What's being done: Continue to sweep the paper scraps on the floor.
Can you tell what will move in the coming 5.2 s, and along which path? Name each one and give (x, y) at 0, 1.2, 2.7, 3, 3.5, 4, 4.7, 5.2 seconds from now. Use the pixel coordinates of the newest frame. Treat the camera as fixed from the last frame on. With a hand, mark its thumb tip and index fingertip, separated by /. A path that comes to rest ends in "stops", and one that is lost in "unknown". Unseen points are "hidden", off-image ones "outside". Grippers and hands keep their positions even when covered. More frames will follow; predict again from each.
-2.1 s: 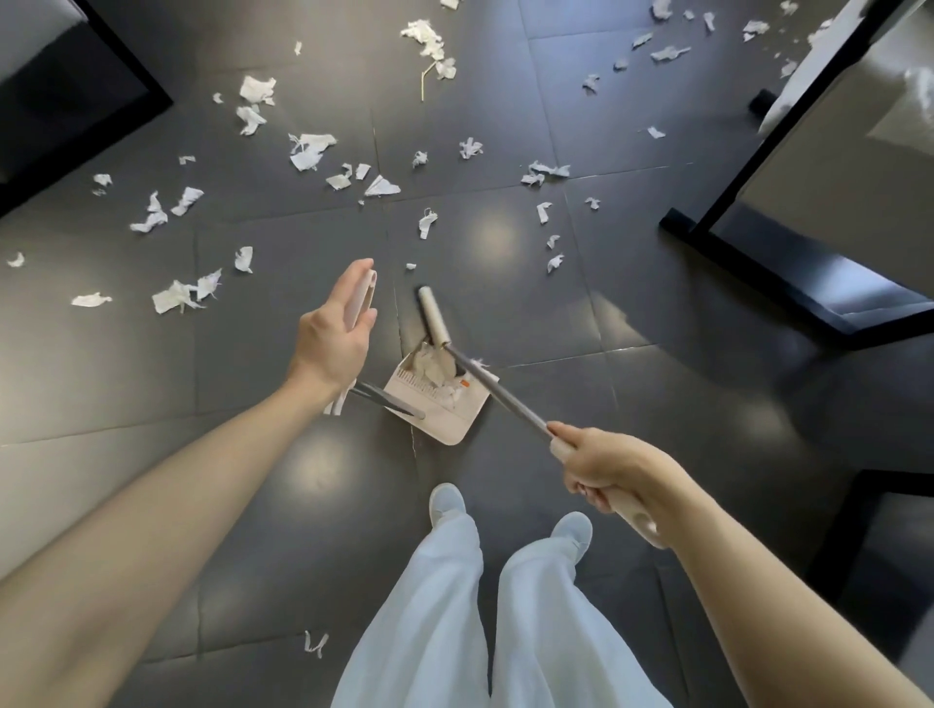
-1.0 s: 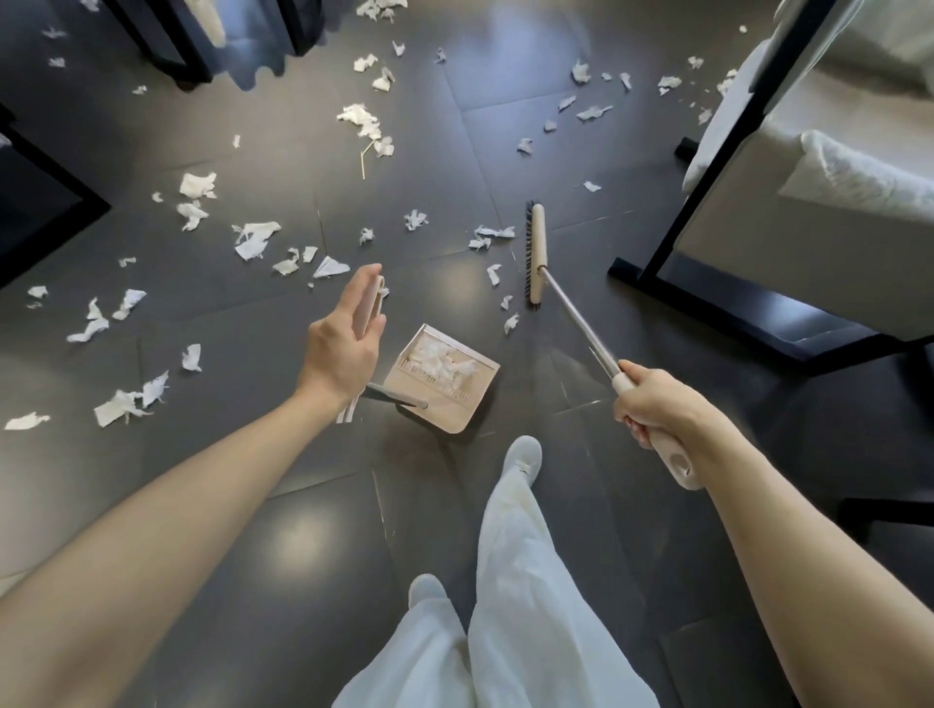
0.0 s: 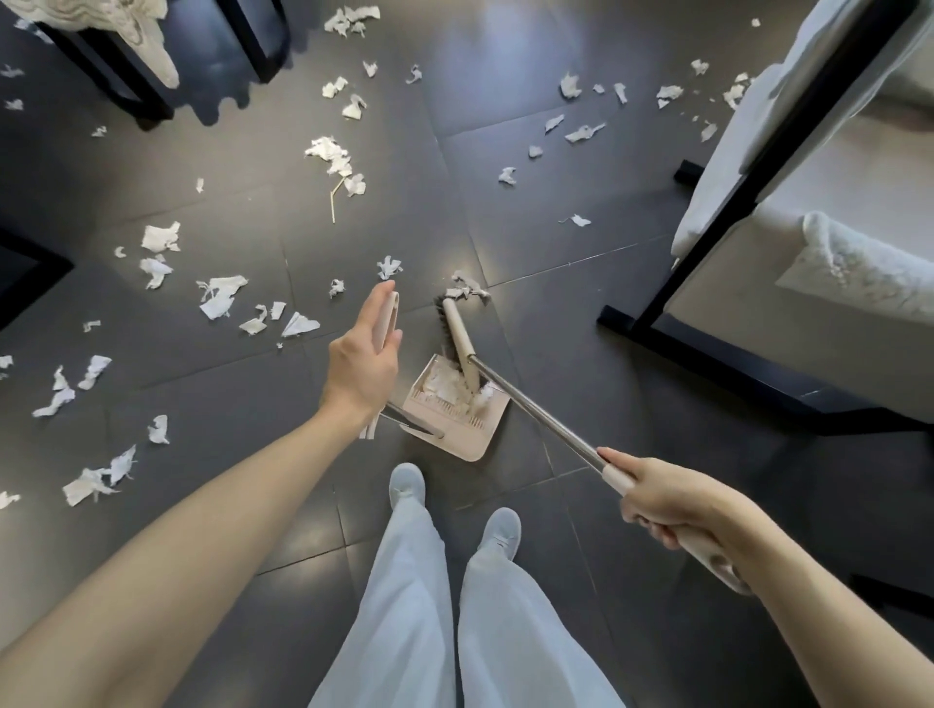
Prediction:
broom with metal handle: (537, 412) (414, 293) (573, 85) (611, 42) (590, 42) outside outside outside
beige long-handled dustpan: (454, 413) (340, 286) (524, 47) (502, 10) outside outside outside outside
left hand: (393, 333)/(388, 281) (308, 192)/(312, 146) outside outside outside outside outside outside
right hand: (636, 508)/(591, 444) (478, 363)/(459, 321) (607, 133)/(597, 121) (625, 93)/(633, 80) (591, 76)/(601, 76) (540, 19)/(540, 23) outside outside

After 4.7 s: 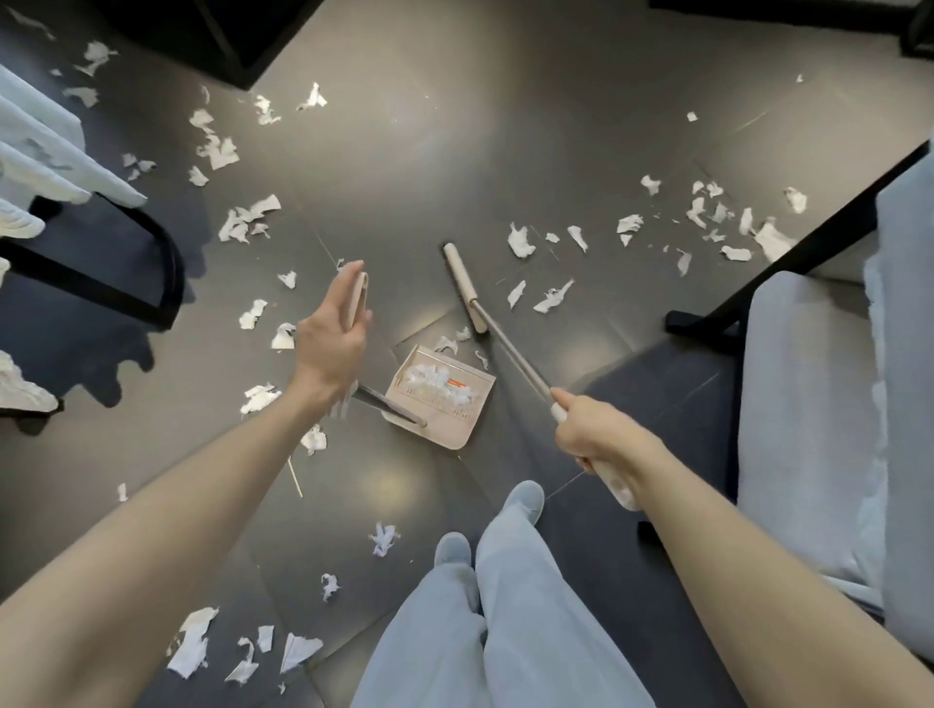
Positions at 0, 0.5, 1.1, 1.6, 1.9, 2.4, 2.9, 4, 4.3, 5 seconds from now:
broom with metal handle: (521, 362) (549, 335) (609, 280) (494, 267) (488, 270) (440, 262) (415, 202) (525, 123) (521, 81) (712, 78)
beige long-handled dustpan: (436, 401) (469, 357) (473, 270) (383, 245) (380, 261) (363, 237) (361, 186) (465, 68) (458, 43) outside
twisted paper scrap: (553, 298) (553, 298) (557, 235) (446, 214) (440, 220) hidden hidden hidden hidden hidden
left hand: (363, 313)/(359, 264) (393, 284)/(392, 235) (421, 189)/(438, 139) (328, 169)/(343, 123) (317, 178)/(331, 133) (313, 144)/(326, 104) (329, 104)/(343, 63) outside outside outside
right hand: (577, 433)/(550, 385) (639, 422)/(591, 365) (647, 357)/(636, 311) (522, 338)/(519, 300) (530, 343)/(517, 302) (463, 332)/(465, 296) (436, 283)/(446, 243) (533, 168)/(543, 160) (527, 127)/(543, 119) (672, 122)/(707, 121)

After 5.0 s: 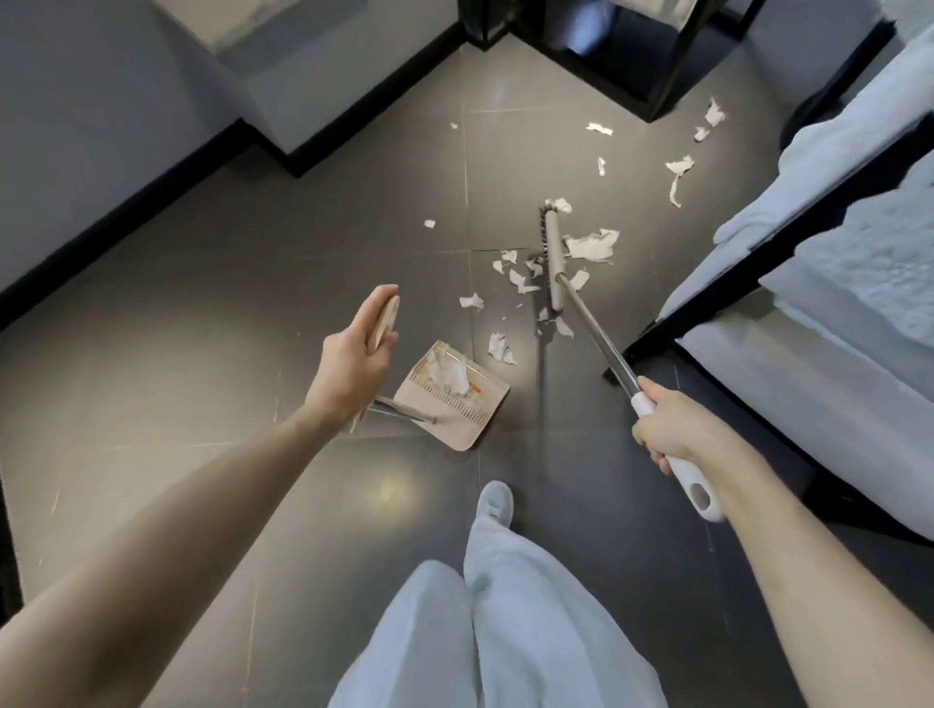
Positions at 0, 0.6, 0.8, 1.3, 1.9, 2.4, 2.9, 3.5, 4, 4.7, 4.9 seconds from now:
broom with metal handle: (604, 343) (578, 318) (559, 325) (522, 305) (496, 237) (464, 255) (582, 174) (573, 173) (490, 194) (525, 239) (538, 231)
beige long-handled dustpan: (450, 400) (475, 298) (462, 289) (416, 286) (366, 251) (369, 220) (452, 158) (505, 125) (436, 152) (352, 175) (348, 181)
large torn paper scrap: (593, 245) (593, 245) (593, 245) (593, 245) (593, 245) (593, 245) (593, 245) (563, 114) hidden hidden hidden
left hand: (389, 333)/(392, 286) (421, 222)/(432, 185) (423, 207)/(435, 173) (385, 204)/(401, 169) (328, 169)/(341, 133) (347, 144)/(361, 109) (421, 86)/(435, 53) (486, 43)/(502, 12) (412, 75)/(423, 43) (310, 100)/(322, 60) (295, 103)/(306, 65)
right hand: (653, 438)/(639, 375) (605, 406)/(605, 364) (589, 413)/(585, 370) (567, 406)/(563, 351) (522, 302)/(522, 266) (514, 322)/(506, 287) (599, 240)/(606, 213) (591, 224)/(590, 205) (501, 265)/(518, 232) (510, 311)/(548, 286) (535, 303)/(541, 300)

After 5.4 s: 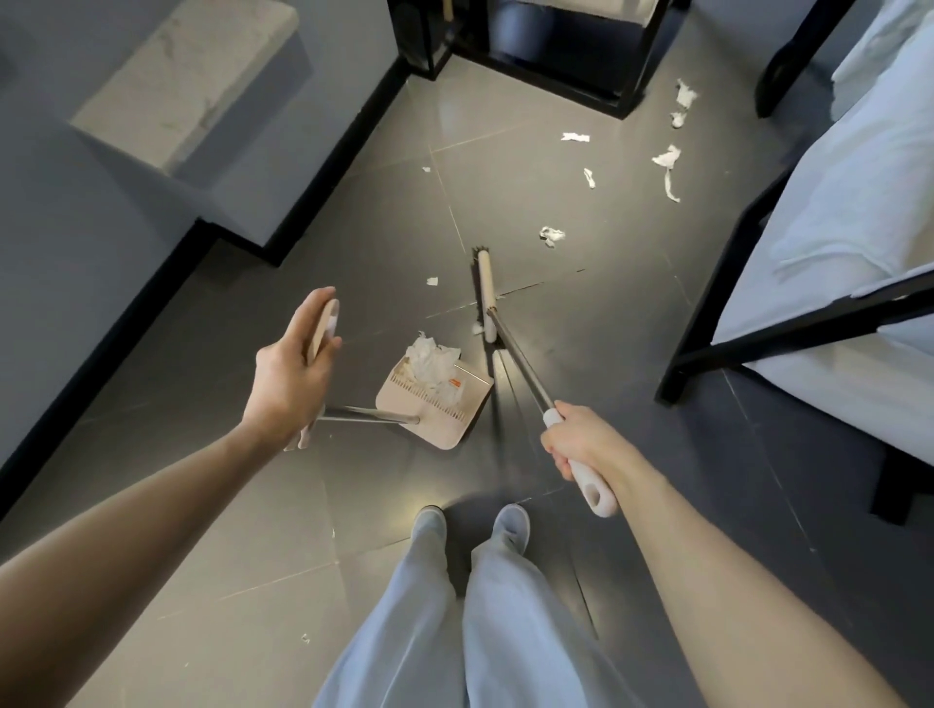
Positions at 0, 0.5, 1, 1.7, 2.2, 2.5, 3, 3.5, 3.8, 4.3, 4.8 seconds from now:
broom with metal handle: (525, 368) (517, 339) (437, 323) (384, 313) (394, 335) (415, 333) (367, 351) (446, 183) (473, 67) (420, 17) (374, 40)
beige long-handled dustpan: (433, 401) (383, 420) (306, 407) (278, 338) (275, 343) (272, 349) (277, 343) (336, 206) (366, 111) (331, 42) (306, 21)
left hand: (331, 335)/(333, 292) (262, 368)/(254, 321) (215, 347)/(213, 305) (219, 260)/(221, 219) (214, 264)/(221, 225) (211, 265)/(220, 225) (222, 244)/(232, 207) (253, 125)/(252, 87) (280, 32)/outside outside outside
right hand: (557, 444)/(549, 413) (562, 413)/(556, 394) (471, 398)/(470, 374) (439, 365)/(430, 327) (469, 415)/(455, 359) (472, 412)/(468, 358) (419, 427)/(419, 379) (490, 248)/(487, 214) (518, 114)/(504, 108) (452, 48)/(448, 57) (413, 60)/(410, 63)

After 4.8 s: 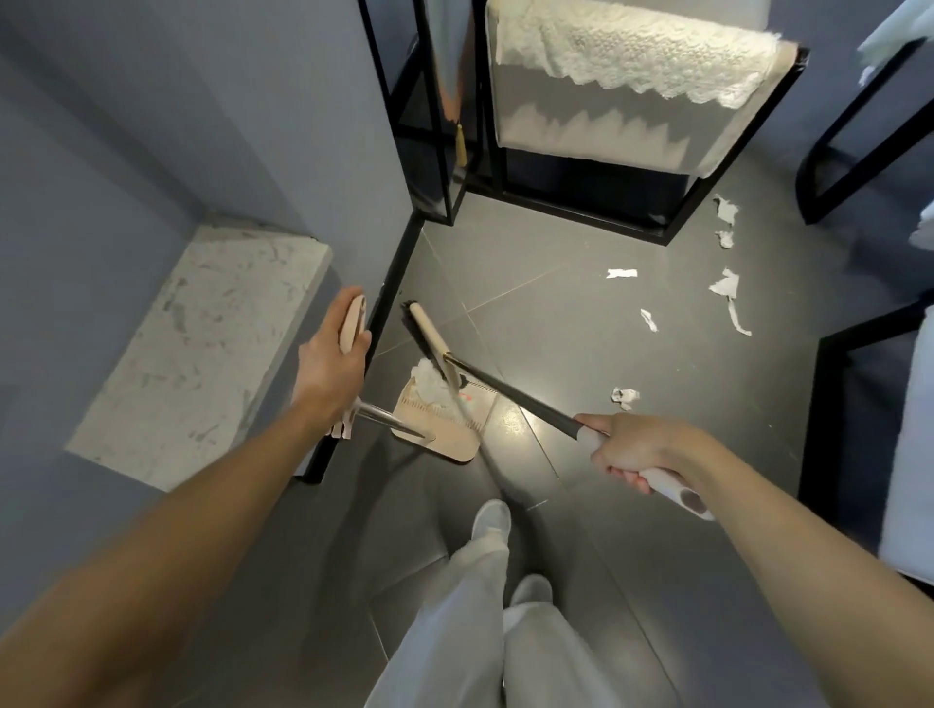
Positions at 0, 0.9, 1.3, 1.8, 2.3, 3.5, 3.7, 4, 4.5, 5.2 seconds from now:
broom with metal handle: (520, 399) (596, 508) (530, 566) (653, 530) (698, 512) (766, 497) (826, 493) (897, 495) (839, 417) outside
beige long-handled dustpan: (442, 416) (480, 542) (465, 529) (512, 478) (570, 468) (648, 433) (700, 424) (747, 402) (759, 329) (893, 194)
small crumpled paper scrap: (625, 397) (625, 397) (625, 397) (625, 397) (664, 435) hidden hidden hidden hidden hidden
left hand: (364, 327)/(360, 285) (436, 424)/(450, 378) (434, 404)/(449, 355) (492, 370)/(516, 321) (571, 342)/(597, 296) (638, 318)/(664, 274) (689, 306)/(717, 261) (735, 281)/(773, 239) (751, 225)/(799, 187) (872, 99)/(910, 59)
right hand: (606, 464)/(568, 418) (652, 634)/(621, 558) (602, 707)/(574, 603) (715, 693)/(700, 588) (719, 613)/(703, 576) (849, 668)/(808, 566) (913, 664)/(875, 566) outside/(915, 563) (846, 496)/(834, 463) outside

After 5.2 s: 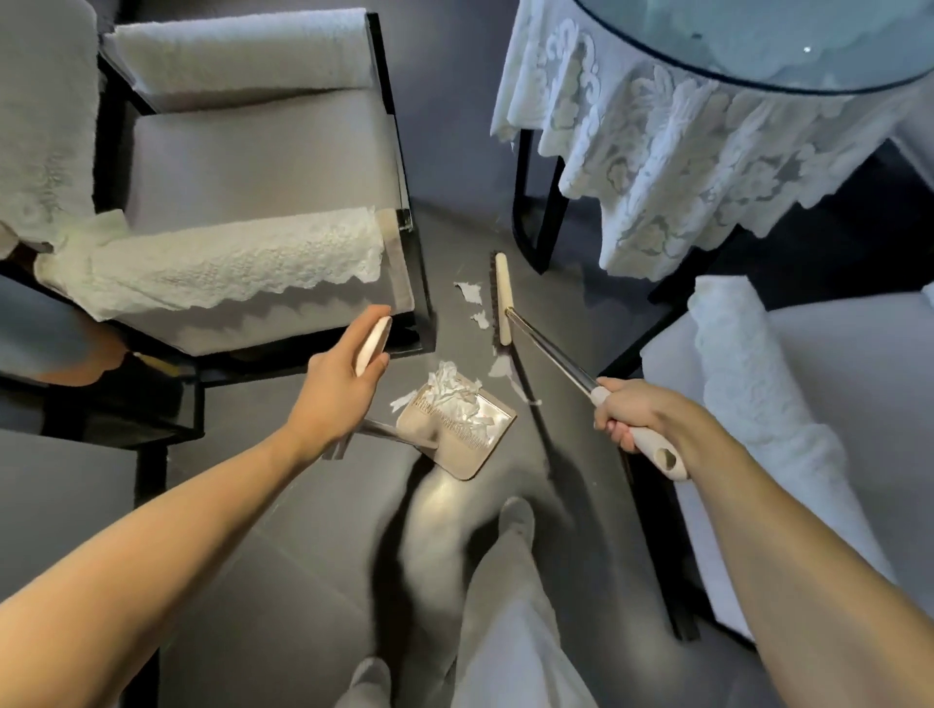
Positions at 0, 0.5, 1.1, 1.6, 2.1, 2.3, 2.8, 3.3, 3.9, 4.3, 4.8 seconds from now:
broom with metal handle: (555, 355) (532, 246) (567, 316) (650, 293) (581, 373) (575, 415) (565, 362) (516, 455) (449, 645) (429, 548) (403, 502)
beige long-handled dustpan: (454, 429) (500, 304) (467, 357) (523, 341) (517, 394) (491, 457) (462, 500) (399, 590) outside outside outside
paper scrap with long tail: (504, 368) (504, 368) (504, 368) (504, 368) (504, 368) (504, 368) (504, 368) (458, 435) (402, 552) stops
ragged paper scrap: (468, 292) (468, 292) (480, 325) (539, 281) (525, 315) (495, 368) (495, 368) (457, 459) hidden hidden hidden
left hand: (383, 350)/(391, 303) (428, 257)/(430, 214) (404, 282)/(407, 237) (451, 264)/(458, 215) (446, 322)/(452, 277) (417, 382)/(422, 331) (349, 436)/(341, 379) (262, 541)/(246, 486) outside outside outside
right hand: (602, 424)/(589, 380) (581, 286)/(562, 265) (644, 355)/(610, 328) (697, 340)/(670, 320) (634, 427)/(611, 395) (646, 475)/(614, 430) (623, 411)/(596, 379) (575, 501)/(550, 483) outside/(496, 670) (490, 609)/(468, 565) (474, 545)/(446, 501)

